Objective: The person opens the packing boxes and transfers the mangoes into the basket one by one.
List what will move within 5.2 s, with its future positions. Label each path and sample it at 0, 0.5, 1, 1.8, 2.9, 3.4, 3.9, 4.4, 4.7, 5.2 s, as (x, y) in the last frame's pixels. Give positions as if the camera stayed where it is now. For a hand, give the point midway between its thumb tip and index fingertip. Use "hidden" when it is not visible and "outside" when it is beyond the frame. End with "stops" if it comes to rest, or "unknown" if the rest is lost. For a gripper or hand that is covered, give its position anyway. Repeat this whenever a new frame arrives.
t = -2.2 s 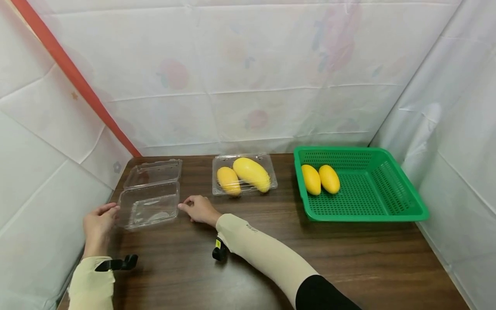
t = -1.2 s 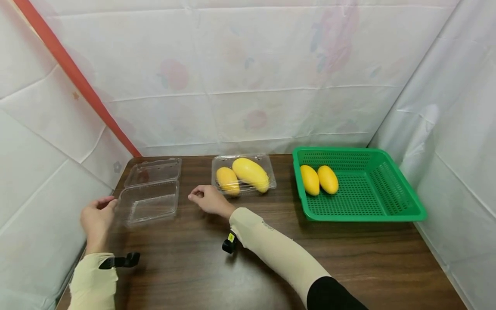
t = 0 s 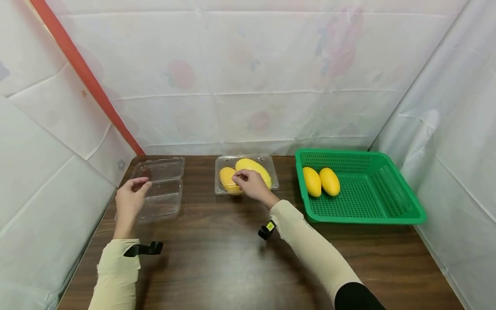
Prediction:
clear plastic clamshell box: (246, 173) (246, 173) (246, 173) (246, 173) (243, 176) (242, 180) (240, 191) (239, 202) stops
large yellow mango: (255, 170) (255, 170) (255, 170) (255, 170) (251, 175) (251, 179) (249, 190) (248, 199) stops
small orange-yellow mango: (229, 180) (229, 180) (229, 180) (229, 180) (228, 181) (227, 186) (225, 198) (222, 209) stops
left hand: (140, 180) (163, 178) (181, 181) (197, 184) (207, 185) (205, 191) (203, 205) (200, 217) (200, 220) (200, 222)
right hand: (225, 179) (240, 171) (252, 169) (267, 168) (266, 177) (265, 181) (265, 191) (266, 203) (267, 207) (269, 211)

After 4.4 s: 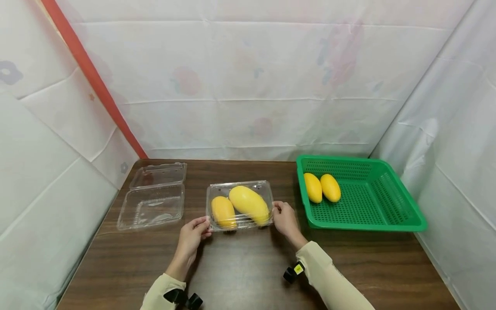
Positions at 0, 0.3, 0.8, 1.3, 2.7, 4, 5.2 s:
left hand: (202, 221) (201, 224) (201, 225) (205, 231) (256, 233) (263, 231) (262, 233)
right hand: (267, 207) (268, 211) (270, 216) (271, 220) (270, 230) (270, 228) (266, 230)

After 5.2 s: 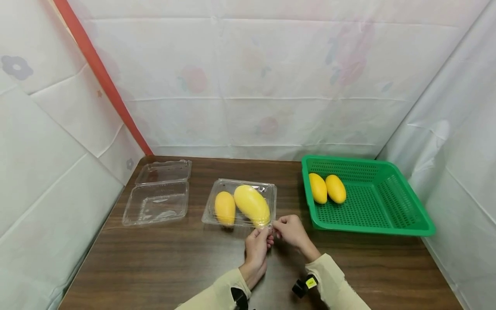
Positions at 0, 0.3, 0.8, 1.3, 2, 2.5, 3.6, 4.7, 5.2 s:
left hand: (265, 233) (266, 238) (247, 227) (242, 226) (242, 226) (244, 227) (226, 226) (225, 231) (225, 231)
right hand: (269, 230) (271, 218) (273, 222) (271, 219) (265, 228) (257, 227) (243, 221) (226, 220) (227, 217)

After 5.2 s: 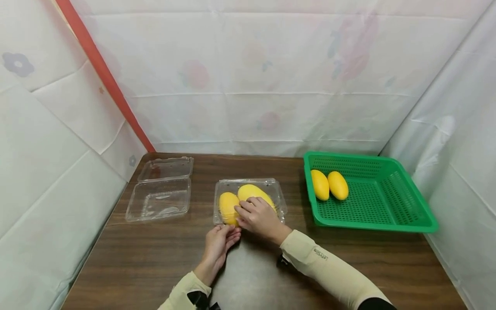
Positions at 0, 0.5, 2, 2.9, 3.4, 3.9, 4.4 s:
left hand: (226, 227) (226, 228) (210, 217) (210, 221) (209, 225) stops
right hand: (229, 213) (233, 199) (242, 203) (258, 176) (273, 158) (274, 161) (269, 173)

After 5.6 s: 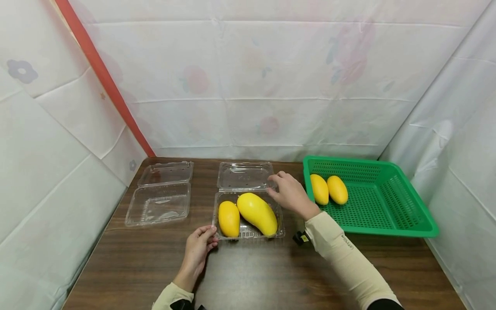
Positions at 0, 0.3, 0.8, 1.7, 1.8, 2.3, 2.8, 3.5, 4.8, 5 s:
large yellow mango: (258, 213) (258, 213) (258, 213) (256, 213) (256, 213) (256, 213) (256, 213) (256, 209) (266, 194) (270, 190)
right hand: (260, 186) (257, 191) (252, 199) (246, 208) (246, 208) (247, 209) (246, 210) (246, 205) (258, 189) (262, 185)

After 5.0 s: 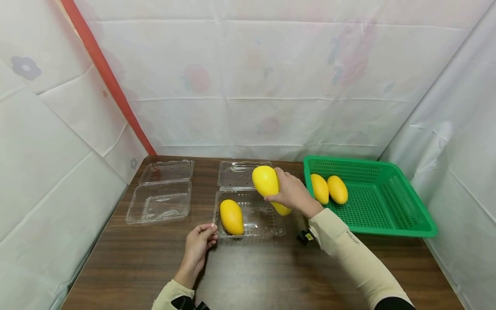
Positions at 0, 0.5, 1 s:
large yellow mango: (270, 189) (284, 177) (301, 167)
right hand: (263, 184) (275, 172) (294, 160)

